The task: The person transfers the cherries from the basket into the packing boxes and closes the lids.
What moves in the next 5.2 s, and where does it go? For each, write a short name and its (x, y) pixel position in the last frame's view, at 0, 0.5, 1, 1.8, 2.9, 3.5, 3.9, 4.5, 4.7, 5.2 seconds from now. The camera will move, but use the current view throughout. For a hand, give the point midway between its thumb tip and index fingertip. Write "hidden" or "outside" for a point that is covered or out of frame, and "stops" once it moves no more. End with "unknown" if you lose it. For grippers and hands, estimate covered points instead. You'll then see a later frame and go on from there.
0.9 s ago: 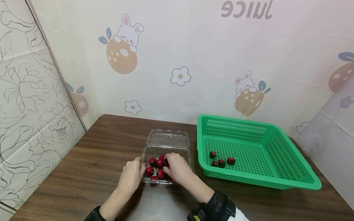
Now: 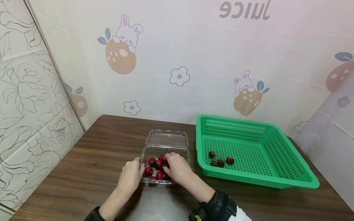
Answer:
right hand: (169, 165) (172, 164) (182, 161) (211, 159) (230, 157) (235, 159) (233, 159) (232, 161) stops

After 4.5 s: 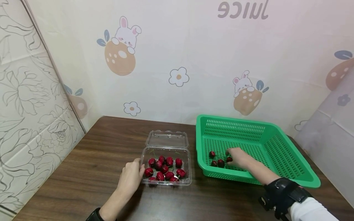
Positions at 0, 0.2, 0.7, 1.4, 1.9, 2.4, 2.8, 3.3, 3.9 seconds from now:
pair of red cherries: (225, 161) (225, 161) (225, 161) (225, 158) (227, 155) (229, 151) (228, 147) (218, 147) (201, 147)
right hand: (232, 161) (233, 163) (234, 163) (234, 159) (237, 157) (240, 153) (239, 150) (231, 150) (212, 151)

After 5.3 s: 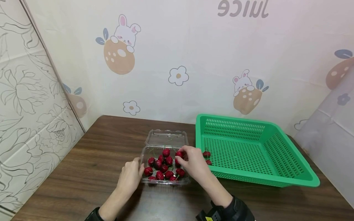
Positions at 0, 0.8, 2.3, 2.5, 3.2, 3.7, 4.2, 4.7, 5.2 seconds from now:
pair of red cherries: (173, 154) (169, 159) (169, 162) stops
right hand: (182, 157) (178, 161) (178, 166) (179, 166) (179, 165) (182, 163) (193, 160) (207, 157) (213, 153)

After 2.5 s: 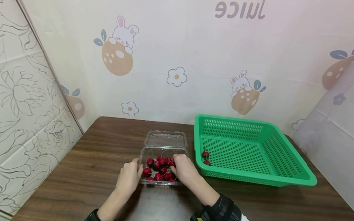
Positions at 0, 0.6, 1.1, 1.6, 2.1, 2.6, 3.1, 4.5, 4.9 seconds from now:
right hand: (177, 166) (178, 166) (181, 163) (192, 160) (205, 157) (212, 153) (213, 151) stops

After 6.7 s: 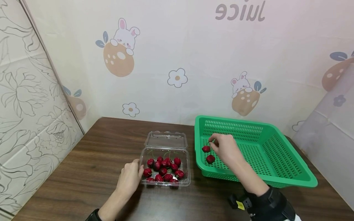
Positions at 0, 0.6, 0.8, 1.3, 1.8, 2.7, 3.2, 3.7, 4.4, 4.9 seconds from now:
clear plastic clamshell box: (165, 162) (165, 162) (165, 162) (165, 162) (165, 162) (165, 162) (165, 162) (165, 162) (161, 165) (159, 168)
pair of red cherries: (209, 154) (196, 155) (189, 158) (175, 161) (165, 165) (160, 172) (159, 173) (160, 183) stops
left hand: (146, 167) (146, 166) (146, 166) (146, 166) (146, 166) (146, 166) (146, 166) (146, 166) (141, 172) (139, 176)
right hand: (215, 143) (204, 145) (198, 147) (182, 152) (171, 156) (166, 162) (166, 164) (171, 165) (186, 173) (187, 176)

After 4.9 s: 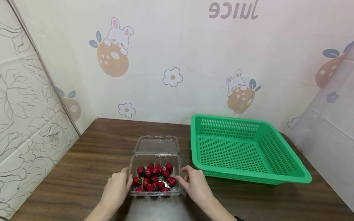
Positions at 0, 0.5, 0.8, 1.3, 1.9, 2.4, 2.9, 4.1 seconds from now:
left hand: (135, 177) (133, 179) (133, 175) (132, 156) (138, 149) (140, 148) (138, 145) (135, 148)

